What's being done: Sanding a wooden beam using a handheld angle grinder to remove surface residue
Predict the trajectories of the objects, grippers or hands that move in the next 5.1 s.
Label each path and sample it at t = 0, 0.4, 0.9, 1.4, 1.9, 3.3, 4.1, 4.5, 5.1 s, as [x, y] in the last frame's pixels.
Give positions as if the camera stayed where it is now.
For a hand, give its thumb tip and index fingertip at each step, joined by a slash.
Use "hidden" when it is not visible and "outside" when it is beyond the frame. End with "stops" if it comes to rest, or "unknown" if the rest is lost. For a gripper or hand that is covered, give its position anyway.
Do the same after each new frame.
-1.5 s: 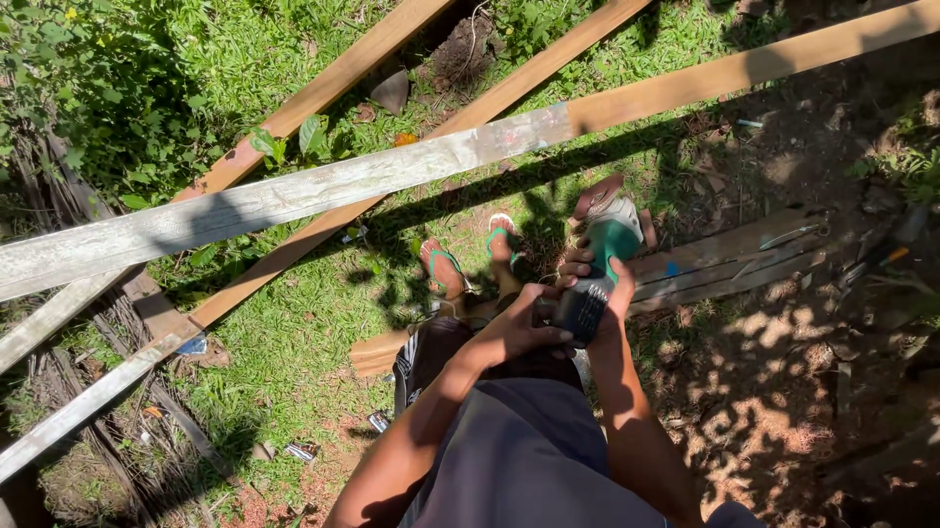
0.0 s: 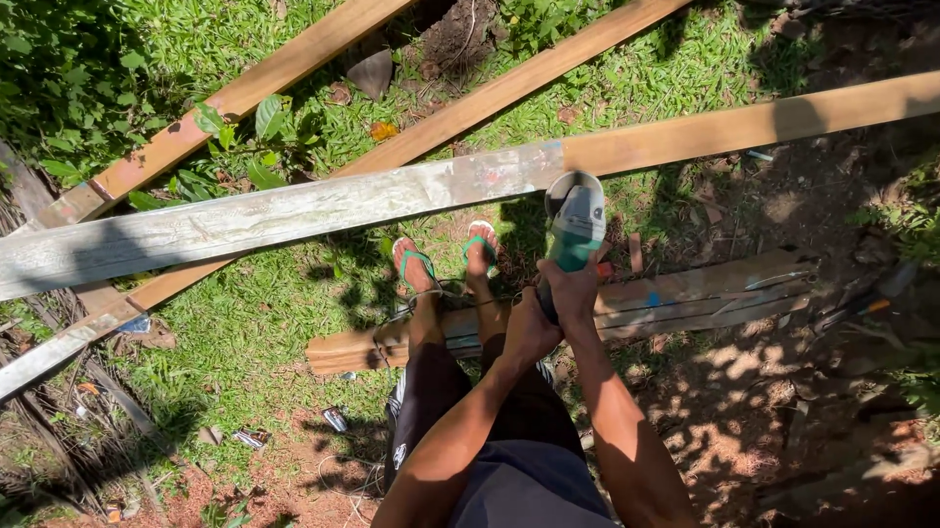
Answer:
green and silver angle grinder: [571, 245] [576, 245] [566, 241] [541, 237] [493, 231] [574, 222] [564, 215] [563, 223] [602, 232]
left hand: [565, 319]/[541, 299] [568, 314]/[544, 298] [567, 311]/[540, 289] [548, 312]/[522, 293] [508, 303]/[487, 288] [570, 295]/[542, 279] [573, 293]/[543, 277] [576, 297]/[548, 279] [592, 300]/[569, 283]
right hand: [537, 256]/[592, 248] [539, 253]/[597, 248] [530, 252]/[588, 240] [506, 256]/[560, 235] [465, 255]/[501, 223] [542, 231]/[594, 222] [540, 235]/[565, 219] [538, 241]/[586, 221] [569, 242]/[594, 234]

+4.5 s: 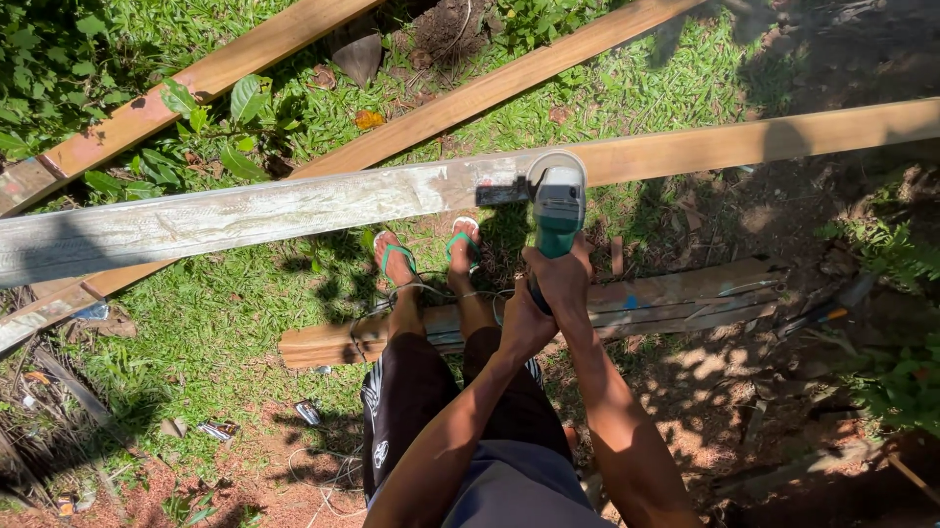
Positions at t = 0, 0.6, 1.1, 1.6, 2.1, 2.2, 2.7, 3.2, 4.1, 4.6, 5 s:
green and silver angle grinder: [554, 230] [593, 242] [582, 253] [574, 253] [571, 233] [568, 228] [531, 221] [480, 218] [469, 230] [580, 231] [525, 241]
left hand: [566, 308]/[536, 286] [581, 311]/[557, 291] [571, 328]/[548, 305] [565, 331]/[540, 306] [567, 311]/[543, 287] [566, 307]/[541, 286] [542, 303]/[516, 285] [501, 303]/[482, 291] [505, 307]/[481, 293] [579, 314]/[553, 297] [541, 318]/[516, 302]
right hand: [529, 249]/[576, 228] [560, 251]/[585, 244] [544, 261]/[586, 240] [541, 267]/[576, 244] [539, 249]/[562, 240] [537, 245]/[581, 228] [490, 242]/[550, 215] [457, 268]/[494, 220] [448, 260]/[475, 232] [539, 251]/[568, 236] [495, 266]/[523, 242]

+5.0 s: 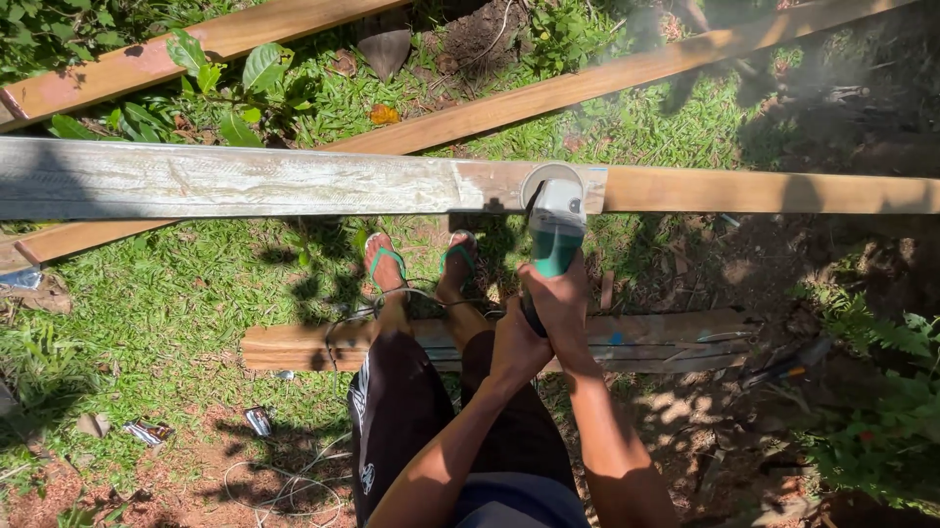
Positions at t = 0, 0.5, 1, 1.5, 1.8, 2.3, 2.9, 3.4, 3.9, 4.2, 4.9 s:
green and silver angle grinder: [554, 245] [542, 248] [568, 252] [589, 264] [548, 265] [540, 269] [608, 270] [595, 269] [565, 257] [543, 250] [521, 228]
left hand: [560, 326]/[531, 307] [556, 328]/[528, 308] [571, 335]/[544, 310] [582, 346]/[552, 322] [570, 342]/[537, 319] [562, 346]/[525, 317] [591, 345]/[566, 321] [586, 345]/[557, 321] [561, 336]/[533, 314] [547, 326]/[516, 304] [526, 315]/[501, 297]
right hand: [522, 265]/[551, 246] [514, 266]/[549, 247] [531, 264]/[588, 249] [556, 274]/[614, 258] [521, 281]/[573, 259] [516, 285]/[568, 263] [572, 276]/[605, 265] [568, 278]/[610, 260] [533, 270]/[583, 254] [509, 269]/[547, 244] [484, 250]/[523, 229]

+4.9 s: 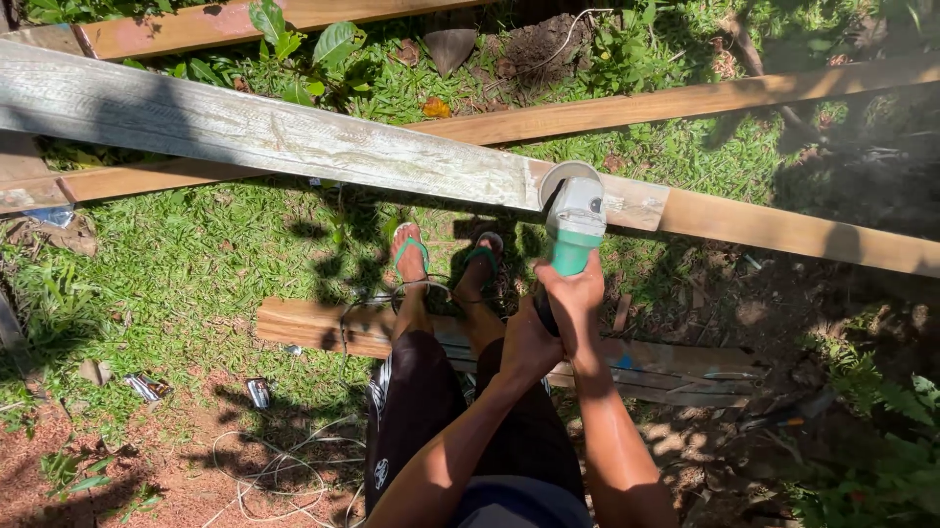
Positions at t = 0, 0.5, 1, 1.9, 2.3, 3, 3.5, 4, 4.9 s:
green and silver angle grinder: [571, 245] [570, 238] [564, 240] [564, 251] [608, 264] [666, 285] [660, 302] [633, 308] [633, 290]
left hand: [564, 330]/[539, 309] [569, 323]/[545, 306] [568, 326]/[544, 307] [576, 339]/[547, 315] [603, 350]/[573, 325] [635, 355]/[603, 331] [625, 376]/[602, 348] [600, 376]/[579, 349] [605, 358]/[580, 335]
right hand: [533, 260]/[570, 247] [541, 258]/[572, 238] [524, 262]/[566, 242] [529, 273]/[563, 255] [565, 273]/[607, 261] [636, 288]/[649, 289] [628, 303]/[653, 303] [608, 305]/[629, 308] [617, 286]/[628, 287]

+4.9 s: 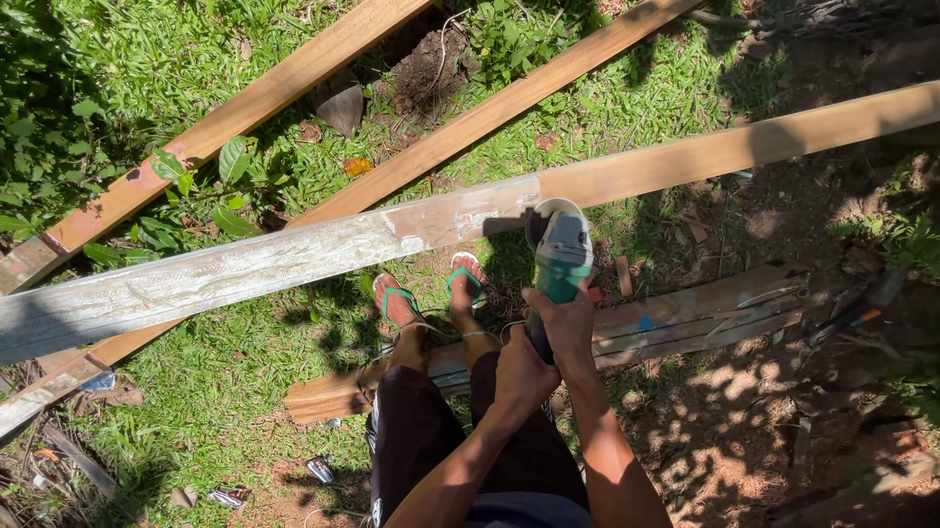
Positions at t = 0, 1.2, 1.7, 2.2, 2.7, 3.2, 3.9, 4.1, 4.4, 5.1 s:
green and silver angle grinder: [557, 274] [557, 250] [520, 242] [459, 252] [475, 256] [560, 243] [539, 232] [516, 230] [474, 237] [508, 239]
left hand: [554, 350]/[529, 334] [559, 333]/[530, 311] [527, 328]/[498, 306] [485, 333]/[464, 319] [507, 336]/[487, 329] [562, 327]/[541, 312] [545, 322]/[520, 304] [529, 318]/[502, 303] [496, 314]/[477, 312] [529, 322]/[506, 312]
right hand: [527, 282]/[554, 272] [515, 265]/[543, 252] [480, 259]/[534, 241] [426, 286]/[453, 258] [438, 282]/[460, 261] [520, 262]/[545, 255] [509, 249]/[534, 242] [486, 252]/[505, 244] [437, 267]/[472, 245] [476, 262]/[509, 245]

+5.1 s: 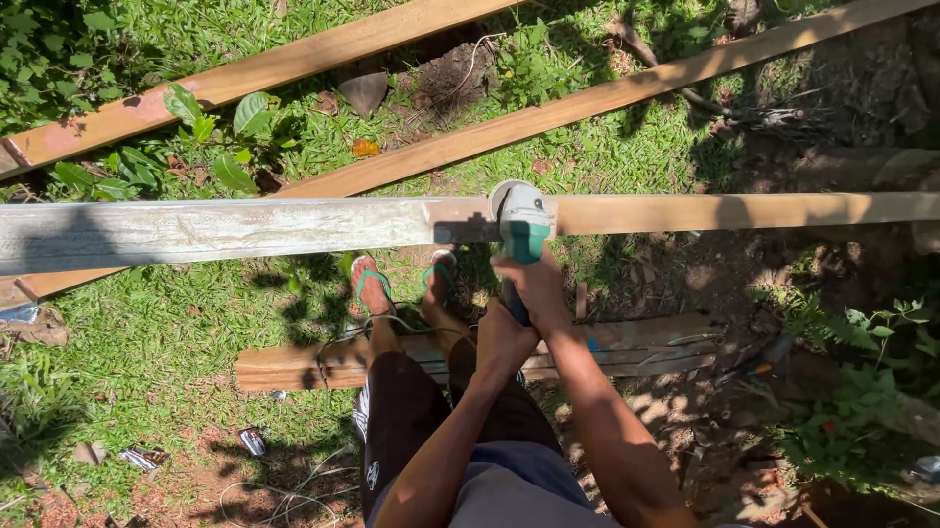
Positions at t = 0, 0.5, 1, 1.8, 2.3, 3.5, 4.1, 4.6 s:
green and silver angle grinder: [523, 242] [587, 280] [563, 299] [543, 295] [489, 292] [564, 302] [547, 282] [493, 276]
left hand: [531, 320]/[507, 309] [563, 346]/[538, 317] [534, 358]/[516, 328] [521, 358]/[503, 331] [479, 359]/[459, 328] [540, 362]/[521, 333] [533, 354]/[508, 329] [508, 349]/[480, 327]
right hand: [491, 257]/[518, 247] [549, 282]/[579, 282] [529, 300]/[553, 300] [507, 300]/[527, 296] [457, 302]/[501, 282] [536, 305]/[561, 294] [514, 288]/[562, 276] [468, 294]/[511, 268]

